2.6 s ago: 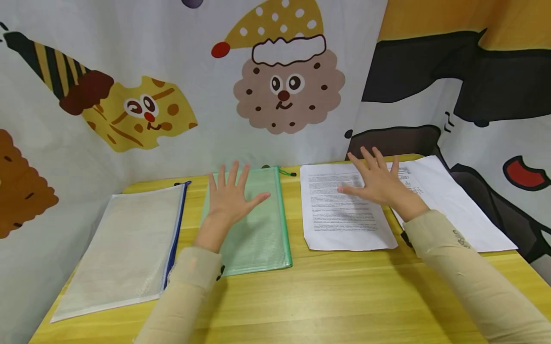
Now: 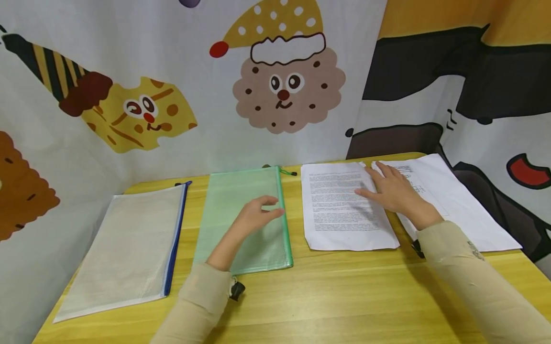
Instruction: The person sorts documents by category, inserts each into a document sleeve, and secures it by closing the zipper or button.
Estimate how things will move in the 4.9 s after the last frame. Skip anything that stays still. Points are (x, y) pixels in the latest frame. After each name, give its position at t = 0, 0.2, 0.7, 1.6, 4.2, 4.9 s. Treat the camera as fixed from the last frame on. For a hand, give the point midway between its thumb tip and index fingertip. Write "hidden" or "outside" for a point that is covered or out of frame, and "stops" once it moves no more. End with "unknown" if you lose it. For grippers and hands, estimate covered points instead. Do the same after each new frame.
green zipper document sleeve: (244, 220) (244, 220) (244, 220) (240, 214) (234, 213) (232, 213)
paper sheet with technical drawing: (449, 201) (449, 201) (449, 201) (434, 204) hidden hidden
left hand: (282, 205) (285, 208) (285, 223) (275, 224) (267, 221) (263, 224)

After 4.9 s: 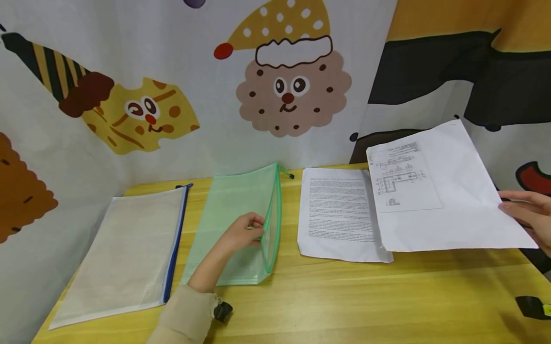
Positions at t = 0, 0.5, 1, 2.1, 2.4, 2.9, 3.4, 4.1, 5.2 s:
paper sheet with technical drawing: hidden (425, 194) (405, 197) (376, 208) (372, 210) (364, 214) (358, 217) (348, 220) (329, 215)
left hand: (265, 229) (265, 229) (265, 230) (266, 231) (267, 231) (267, 232) (268, 232) (270, 233) (275, 236)

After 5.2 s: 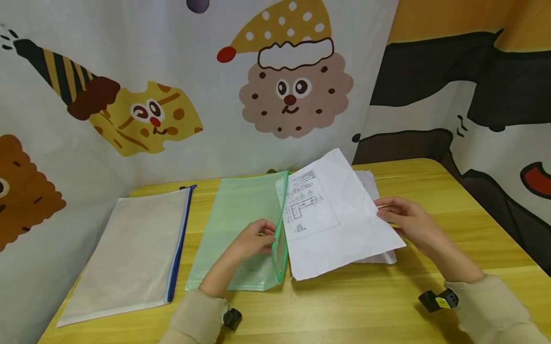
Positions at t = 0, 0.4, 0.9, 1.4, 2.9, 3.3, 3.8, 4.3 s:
paper sheet with technical drawing: (331, 216) (328, 216) (327, 216) (325, 216) (321, 216) (320, 216) (315, 218) (311, 218)
right hand: (377, 210) (374, 209) (372, 209) (370, 209) (365, 206) (363, 206) (357, 210) (353, 212)

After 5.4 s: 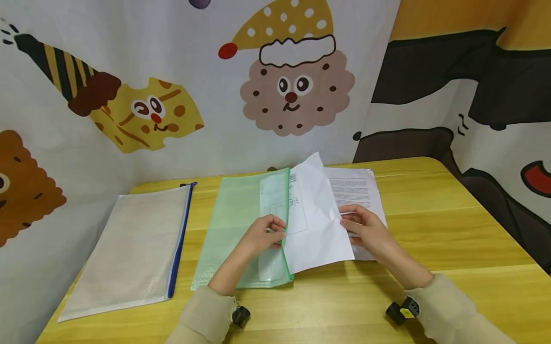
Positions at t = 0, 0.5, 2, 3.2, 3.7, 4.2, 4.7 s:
paper sheet with technical drawing: (301, 219) (293, 221) (260, 220) (251, 221) (249, 222) (248, 226) (244, 229)
left hand: (286, 232) (287, 231) (287, 228) (284, 230) (280, 232) (282, 240) (295, 203)
right hand: (342, 216) (331, 220) (296, 225) (303, 168) (298, 167) (297, 171) (297, 173)

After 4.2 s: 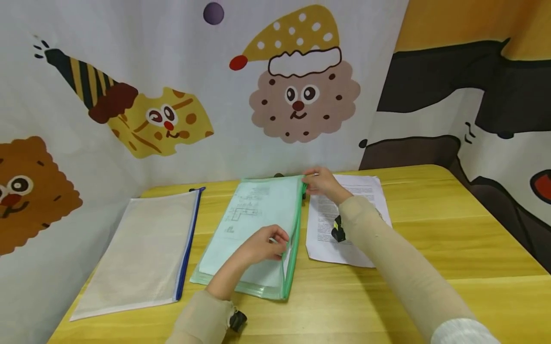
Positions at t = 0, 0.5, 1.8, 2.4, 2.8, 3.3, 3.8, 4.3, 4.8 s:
left hand: (289, 244) (301, 208) (305, 199) (306, 200) (303, 208) (298, 220) (292, 235) (287, 256) (276, 286)

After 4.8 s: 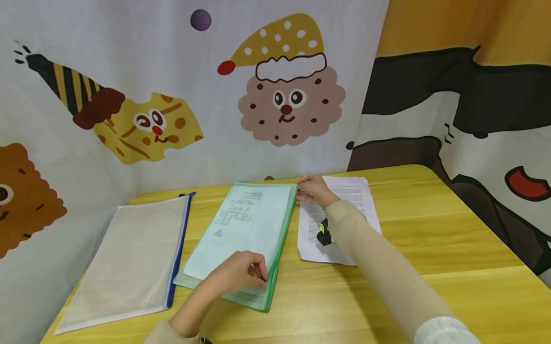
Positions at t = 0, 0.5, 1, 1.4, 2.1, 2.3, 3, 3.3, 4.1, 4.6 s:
white document sleeve with blue zipper: (131, 261) (131, 261) (131, 261) (131, 261) (131, 261) (131, 261) (131, 261) (130, 258) (131, 253) (146, 252)
paper sheet with printed text: (337, 220) (337, 220) (337, 220) (337, 220) (337, 220) (337, 220) (337, 220) (337, 220) (343, 218) (350, 201)
left hand: (267, 287) (251, 325) (242, 335) (245, 312) (237, 290) (225, 270) (176, 249) (172, 253) (153, 236) (166, 236)
right hand: (298, 184) (298, 186) (297, 187) (299, 188) (329, 186) (341, 186) (369, 192) (376, 206) (376, 209) (384, 187)

